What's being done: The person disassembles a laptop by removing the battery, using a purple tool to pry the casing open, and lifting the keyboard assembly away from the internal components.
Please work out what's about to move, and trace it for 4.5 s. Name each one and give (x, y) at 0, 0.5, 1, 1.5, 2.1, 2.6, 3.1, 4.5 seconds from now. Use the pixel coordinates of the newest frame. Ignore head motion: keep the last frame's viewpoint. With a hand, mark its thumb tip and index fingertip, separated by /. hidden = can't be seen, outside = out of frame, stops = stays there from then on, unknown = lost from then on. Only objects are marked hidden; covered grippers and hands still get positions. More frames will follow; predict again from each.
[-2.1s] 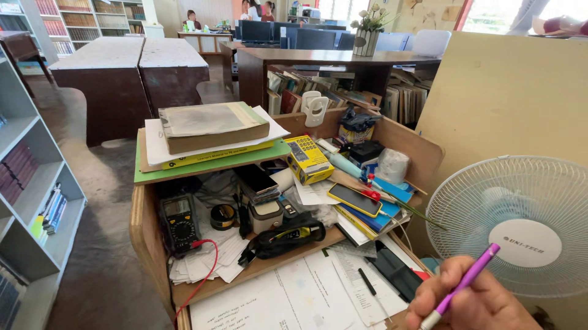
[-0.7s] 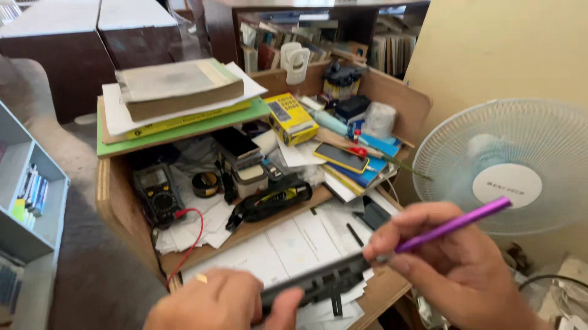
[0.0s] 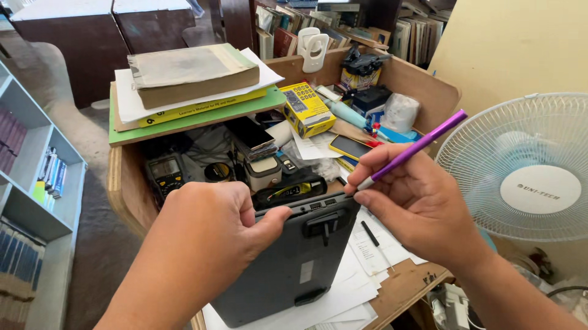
purple pry tool: (410, 151) (394, 154) (391, 138) (411, 170) (400, 158) (393, 152) (434, 126) (378, 248)
dark gray laptop: (287, 261) (287, 262) (286, 262) (282, 261) (278, 265) (279, 267) (280, 263) (274, 263)
left hand: (286, 214)/(241, 238) (286, 213)/(240, 239) (286, 217)/(241, 242) (286, 216)/(243, 239) (286, 217)/(244, 236) (287, 220)/(244, 237) (283, 215)/(239, 239) (218, 223)/(192, 204)
right hand: (360, 198)/(363, 165) (355, 197)/(353, 172) (355, 192)/(351, 169) (354, 200)/(356, 182) (354, 203)/(352, 180) (352, 203)/(348, 183) (390, 186)/(389, 169) (320, 263)/(331, 240)

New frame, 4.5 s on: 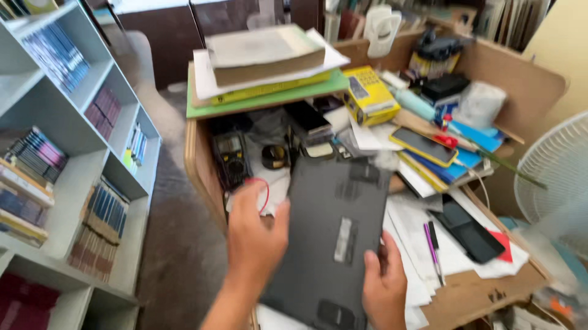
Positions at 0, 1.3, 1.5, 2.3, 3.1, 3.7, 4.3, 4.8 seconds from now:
dark gray laptop: (326, 243) (358, 282) (358, 294) (376, 277) (354, 311) (306, 286) (299, 248) (302, 253)
left hand: (279, 196)/(256, 176) (368, 240)/(359, 245) (369, 247)/(360, 249) (397, 209)/(392, 215) (430, 228)/(411, 187) (323, 182)/(313, 165) (300, 182)/(292, 165) (297, 182)/(302, 167)

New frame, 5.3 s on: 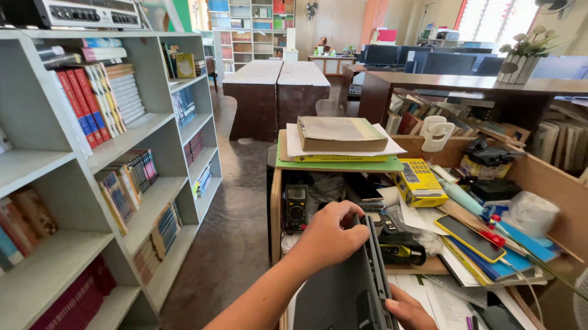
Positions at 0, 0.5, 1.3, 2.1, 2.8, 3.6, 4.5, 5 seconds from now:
purple pry tool: (469, 324) (469, 324) (469, 324) (469, 324) outside outside outside outside
dark gray laptop: (347, 289) (369, 310) (377, 326) outside outside outside outside outside
left hand: (361, 230)/(363, 224) (389, 237)/(389, 237) (396, 249)/(389, 244) (439, 322)/(432, 318) stops
right hand: (388, 298)/(359, 280) outside/(425, 308) outside outside outside outside outside outside

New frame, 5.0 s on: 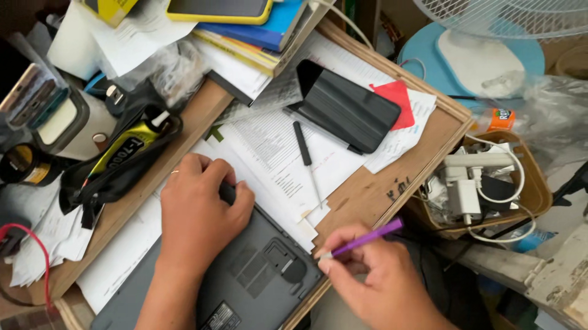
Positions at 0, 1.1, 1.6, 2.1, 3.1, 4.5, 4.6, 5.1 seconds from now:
purple pry tool: (362, 241) (310, 179) stops
dark gray laptop: (211, 280) (203, 297) (205, 295) (206, 295) (197, 311) (186, 323) (187, 323) outside
left hand: (239, 188)/(230, 186) (241, 185)/(236, 187) (241, 186)/(237, 184) (241, 185)/(236, 182) (173, 214)/(173, 193) (156, 264)/(131, 268) (156, 262)/(128, 271) (124, 297)/(107, 291)
right hand: (325, 264)/(327, 256) outside/(325, 285) outside/(328, 283) outside/(315, 303) (270, 231)/(280, 220) (261, 241)/(276, 235) (258, 243)/(278, 233) (247, 247)/(266, 252)

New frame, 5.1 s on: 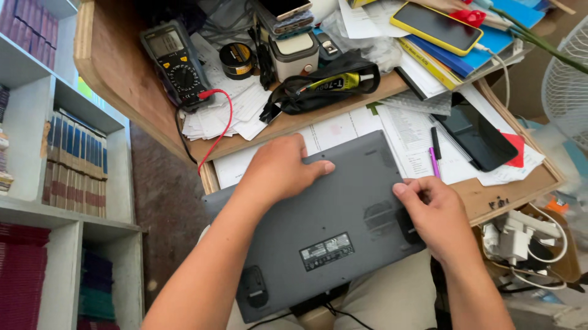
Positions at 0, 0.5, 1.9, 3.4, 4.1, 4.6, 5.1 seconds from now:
dark gray laptop: (314, 225) (319, 234) (322, 209) (308, 223) (310, 202) (291, 194) (295, 188)
left hand: (328, 170)/(301, 164) (332, 170)/(307, 173) (376, 247)/(331, 221) (331, 272)/(333, 283) (355, 251)/(329, 274) (323, 252)/(325, 249) (330, 250)/(332, 261)
right hand: (401, 185)/(409, 196) (419, 183)/(395, 182) (503, 201)/(408, 193) (434, 178)/(389, 183) (419, 120)/(379, 128) (370, 246)/(357, 220) (365, 221)/(360, 211)

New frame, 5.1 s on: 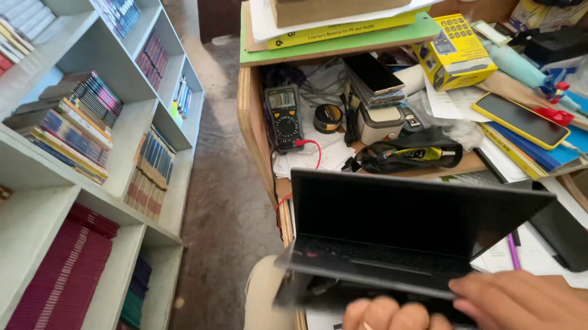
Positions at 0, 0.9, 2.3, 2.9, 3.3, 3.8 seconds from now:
dark gray laptop: (390, 246) (400, 260) (389, 231) (393, 227) (396, 228) (395, 219)
left hand: (433, 316)/(430, 326) (277, 295)/(282, 284) (307, 254)/(302, 252) (289, 248)/(287, 248) (284, 252)/(278, 247) (284, 242)/(276, 240)
right hand: (457, 294)/(453, 283) (488, 319)/(460, 293) (467, 264)/(460, 245) (465, 258)/(459, 243) (461, 265)/(455, 254) (467, 266)/(462, 247)

